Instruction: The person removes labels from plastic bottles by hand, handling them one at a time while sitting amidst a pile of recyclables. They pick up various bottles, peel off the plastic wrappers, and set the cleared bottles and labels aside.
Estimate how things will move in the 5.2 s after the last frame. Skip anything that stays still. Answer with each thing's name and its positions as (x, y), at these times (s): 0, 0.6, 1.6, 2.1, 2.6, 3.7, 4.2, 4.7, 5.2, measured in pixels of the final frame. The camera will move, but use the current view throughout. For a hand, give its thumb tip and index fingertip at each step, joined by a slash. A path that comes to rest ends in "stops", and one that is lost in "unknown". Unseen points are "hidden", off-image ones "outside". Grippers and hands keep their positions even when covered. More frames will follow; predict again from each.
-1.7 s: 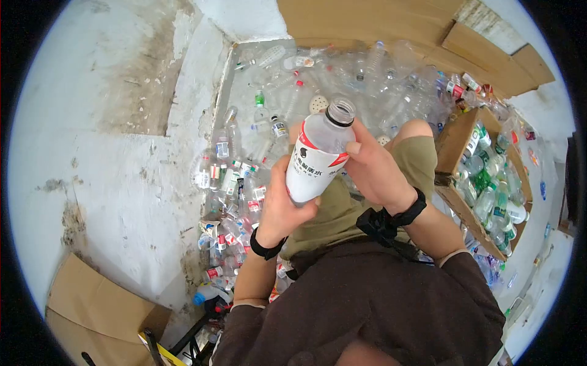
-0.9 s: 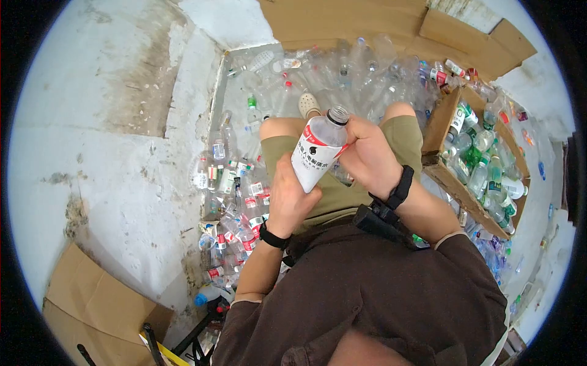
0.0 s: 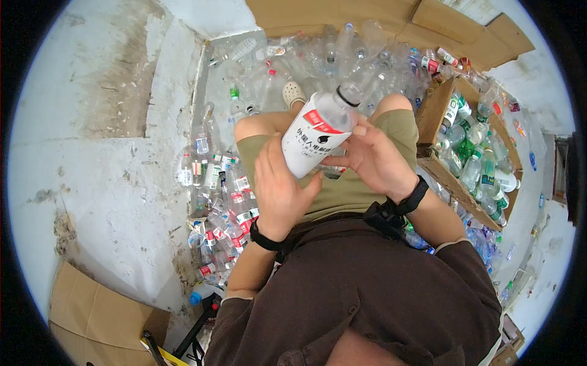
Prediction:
clear plastic bottle with black neck ring: (318, 133) (324, 133) (334, 141) (336, 145) (347, 145) (338, 163) (349, 151) (353, 154) (347, 158)
white and red bottle label: (312, 140) (320, 135) (333, 155) (339, 167) (342, 169) (341, 188) (346, 175) (348, 179) (346, 171)
left hand: (309, 172)/(281, 135) (302, 182)/(285, 143) (315, 153)/(304, 135) (314, 158)/(304, 152) (321, 160)/(315, 148) (320, 170)/(323, 145) (316, 178)/(320, 143) (327, 169)/(327, 176) (297, 143)/(294, 143)
right hand: (356, 124)/(329, 110) (365, 121)/(343, 94) (327, 161)/(333, 106) (328, 172)/(339, 115) (333, 175)/(350, 111) (329, 180)/(342, 135) (333, 177)/(353, 122) (340, 175)/(363, 126) (341, 177)/(344, 124)

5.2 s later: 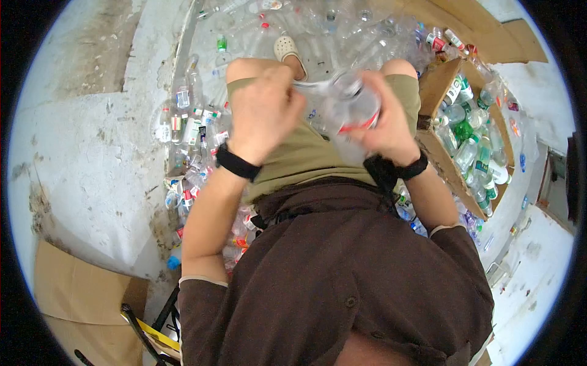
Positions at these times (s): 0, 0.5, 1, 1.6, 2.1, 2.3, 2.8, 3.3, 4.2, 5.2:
clear plastic bottle with black neck ring: (350, 112) (332, 93) (347, 112) (309, 92) (336, 95) (331, 117) (331, 121) (318, 81) (341, 99) (345, 92)
white and red bottle label: (347, 126) (328, 98) (345, 121) (312, 103) (336, 112) (335, 138) (334, 143) (325, 94) (343, 117) (345, 130)
left hand: (291, 88)/(288, 88) (282, 66)/(281, 67) (261, 69)/(254, 72) (278, 81)/(283, 86) (273, 95)/(273, 102) (268, 95)/(263, 100) (305, 104)/(319, 72) (280, 80)/(283, 75) (286, 100)/(286, 96) (285, 93)/(285, 87)
right hand: (341, 133)/(350, 73) (338, 89)/(342, 54) (384, 107)/(322, 83) (328, 113)/(330, 65) (337, 107)/(331, 71) (347, 138)/(316, 99) (359, 129)/(313, 93) (320, 115)/(331, 66) (363, 112)/(325, 85) (378, 102)/(322, 88)

